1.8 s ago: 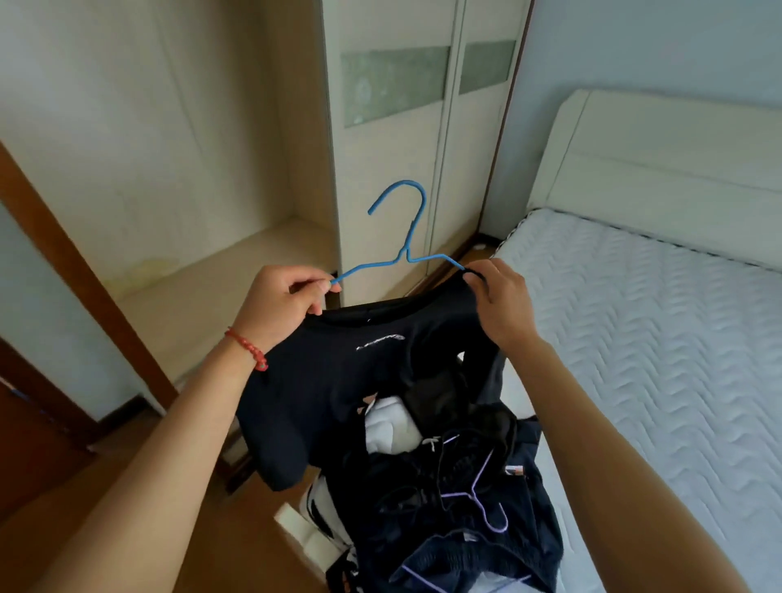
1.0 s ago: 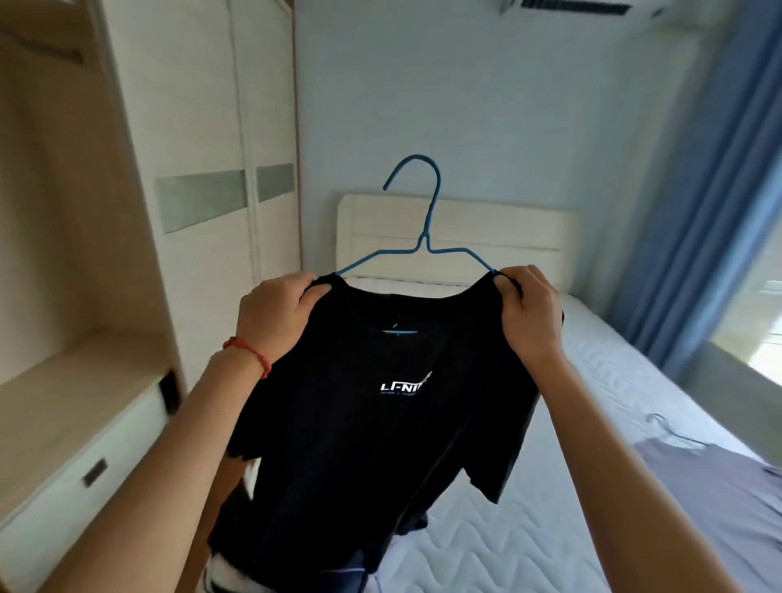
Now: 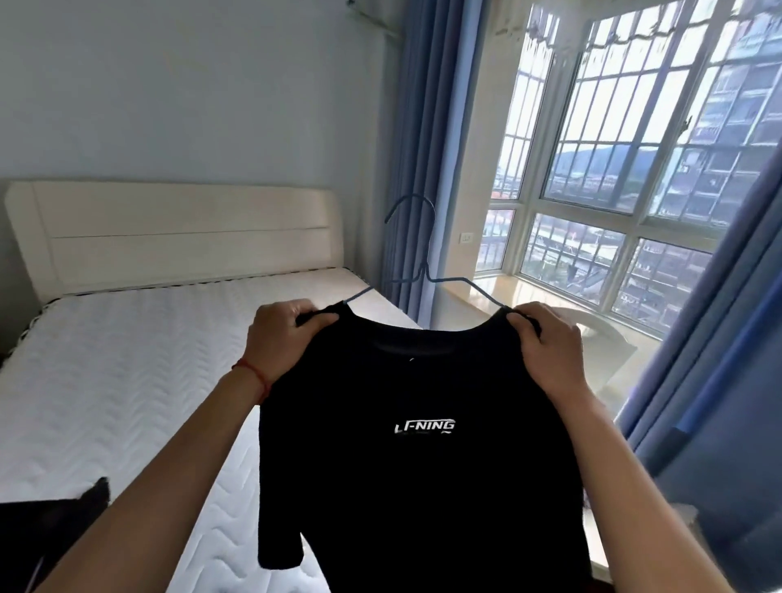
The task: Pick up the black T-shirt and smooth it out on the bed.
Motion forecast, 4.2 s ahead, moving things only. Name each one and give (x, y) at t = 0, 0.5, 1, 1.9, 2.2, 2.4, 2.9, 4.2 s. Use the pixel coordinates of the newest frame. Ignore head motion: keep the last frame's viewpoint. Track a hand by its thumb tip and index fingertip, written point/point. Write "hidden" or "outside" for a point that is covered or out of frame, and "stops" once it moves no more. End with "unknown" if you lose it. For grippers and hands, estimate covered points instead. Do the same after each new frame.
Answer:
black T-shirt on blue hanger: (428, 477) (393, 415) (405, 385) (364, 441) (360, 451) (358, 454) (362, 436) (372, 464)
left hand: (336, 312)/(323, 330) (338, 348)/(333, 353) (340, 339)/(339, 341) (328, 415)/(321, 411) (358, 449)/(347, 442) (361, 440)/(346, 449) (358, 445)/(345, 454) (297, 433)/(304, 427)
right hand: (513, 313)/(507, 317) (449, 336)/(450, 338) (419, 318)/(419, 320) (391, 379)/(392, 381) (405, 397)/(406, 398) (396, 400)/(398, 395) (420, 380)/(422, 384) (357, 438)/(354, 435)

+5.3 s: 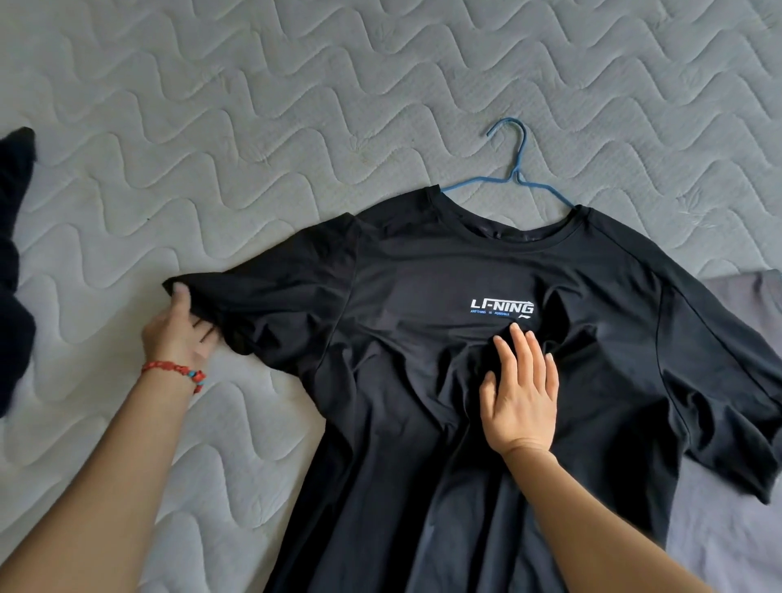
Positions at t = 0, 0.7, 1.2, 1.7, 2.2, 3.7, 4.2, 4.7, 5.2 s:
black T-shirt on blue hanger: (495, 410) (494, 428) (492, 435) (493, 428) (485, 434) (482, 457) (467, 457) (449, 450) (450, 439)
left hand: (186, 282)/(207, 290) (221, 351)/(221, 357) (212, 326)/(205, 337) (218, 296)/(203, 315) (157, 272)/(163, 277) (262, 390)/(236, 368) (341, 453)/(314, 426) (267, 435)/(255, 476) (279, 512)/(255, 535)
right hand: (491, 372)/(500, 342) (487, 382)/(500, 346) (469, 416)/(480, 377) (469, 414)/(481, 377) (469, 414)/(481, 377) (482, 442)/(498, 402) (628, 579)/(675, 570) (655, 581)/outside outside

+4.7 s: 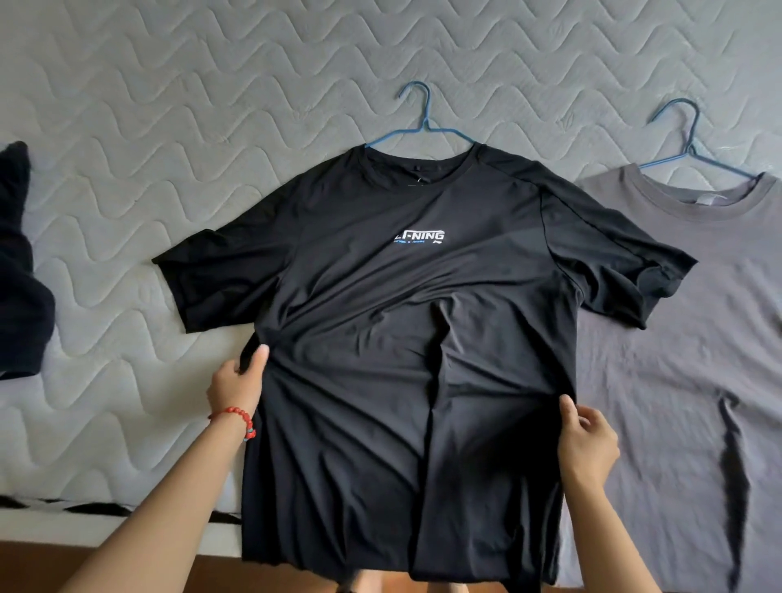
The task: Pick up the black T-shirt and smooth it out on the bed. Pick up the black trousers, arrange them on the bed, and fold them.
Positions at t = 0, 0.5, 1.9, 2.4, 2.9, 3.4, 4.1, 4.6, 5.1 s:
black T-shirt on blue hanger: (415, 355) (418, 353) (463, 294) stops
left hand: (260, 345)/(256, 378) (279, 403)/(263, 427) outside outside outside outside outside outside unknown
right hand: (567, 395)/(562, 413) (570, 448)/(589, 495) outside outside outside outside outside outside unknown

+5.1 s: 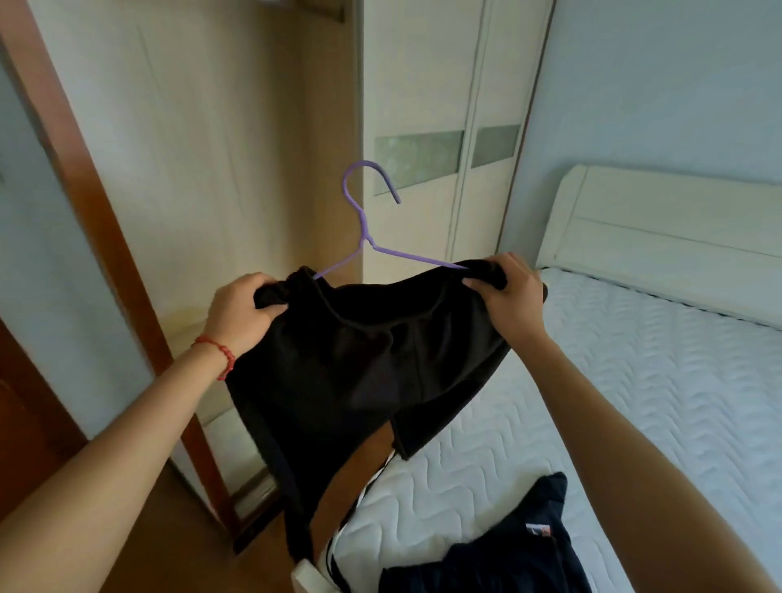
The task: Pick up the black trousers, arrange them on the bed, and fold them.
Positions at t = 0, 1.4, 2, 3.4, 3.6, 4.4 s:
black drawstring trousers on purple hanger: (360, 367) hidden hidden outside outside outside

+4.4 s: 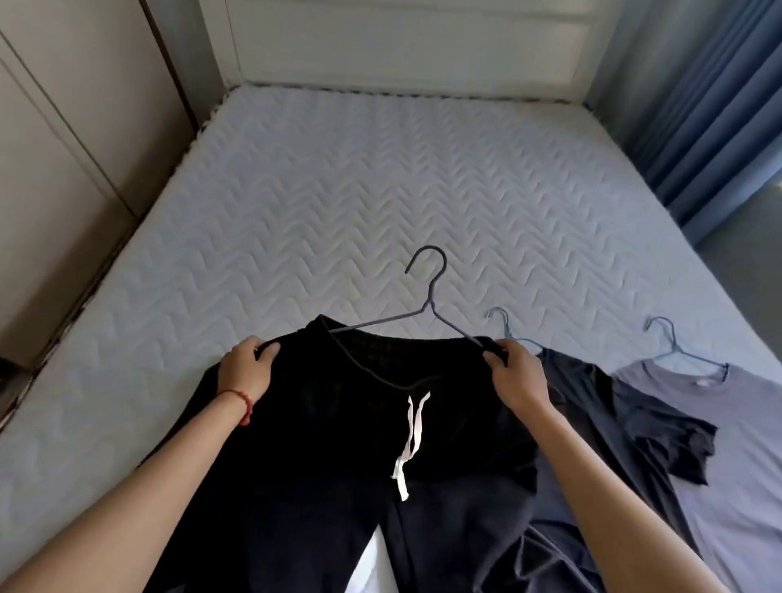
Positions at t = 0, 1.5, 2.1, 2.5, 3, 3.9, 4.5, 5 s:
black drawstring trousers on purple hanger: (360, 477) (384, 483) (402, 500) (397, 503) (376, 502) (376, 484) (399, 469) (394, 477)
left hand: (274, 342)/(271, 357) (386, 547)/(394, 551) outside outside outside (232, 521)/(244, 525) (322, 541)/(310, 486) (298, 517)/(294, 526)
right hand: (486, 351)/(492, 348) outside/(556, 578) outside outside outside (393, 531)/(384, 546) (377, 530)/(384, 514) (365, 525)/(381, 544)

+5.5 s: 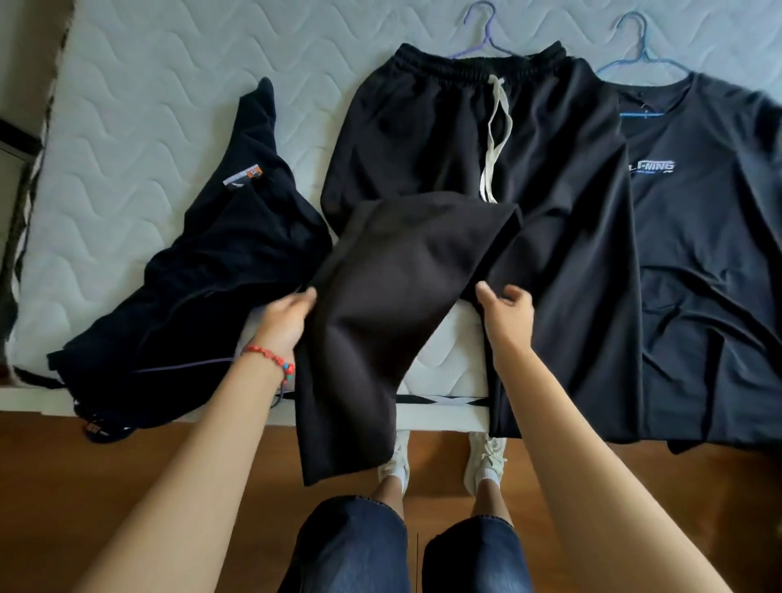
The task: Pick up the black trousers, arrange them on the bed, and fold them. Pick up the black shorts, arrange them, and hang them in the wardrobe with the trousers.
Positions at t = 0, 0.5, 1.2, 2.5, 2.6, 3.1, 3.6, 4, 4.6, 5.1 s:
black drawstring trousers on purple hanger: (477, 238) (474, 252) (481, 350) (440, 243) stops
dark shorts on purple hanger: (202, 287) (202, 287) (202, 287) (215, 280) (217, 278) (198, 296) (53, 303) outside hidden hidden
left hand: (316, 289)/(327, 294) (309, 381)/(330, 389) (261, 581)/outside (146, 396)/(129, 374) (150, 405)/(129, 378) (65, 330)/(60, 318) outside unknown
right hand: (479, 282)/(492, 288) (419, 359)/(419, 341) (450, 557)/(447, 557) (295, 301)/(290, 270) (297, 298)/(293, 275) (215, 239)/(232, 237) outside unknown

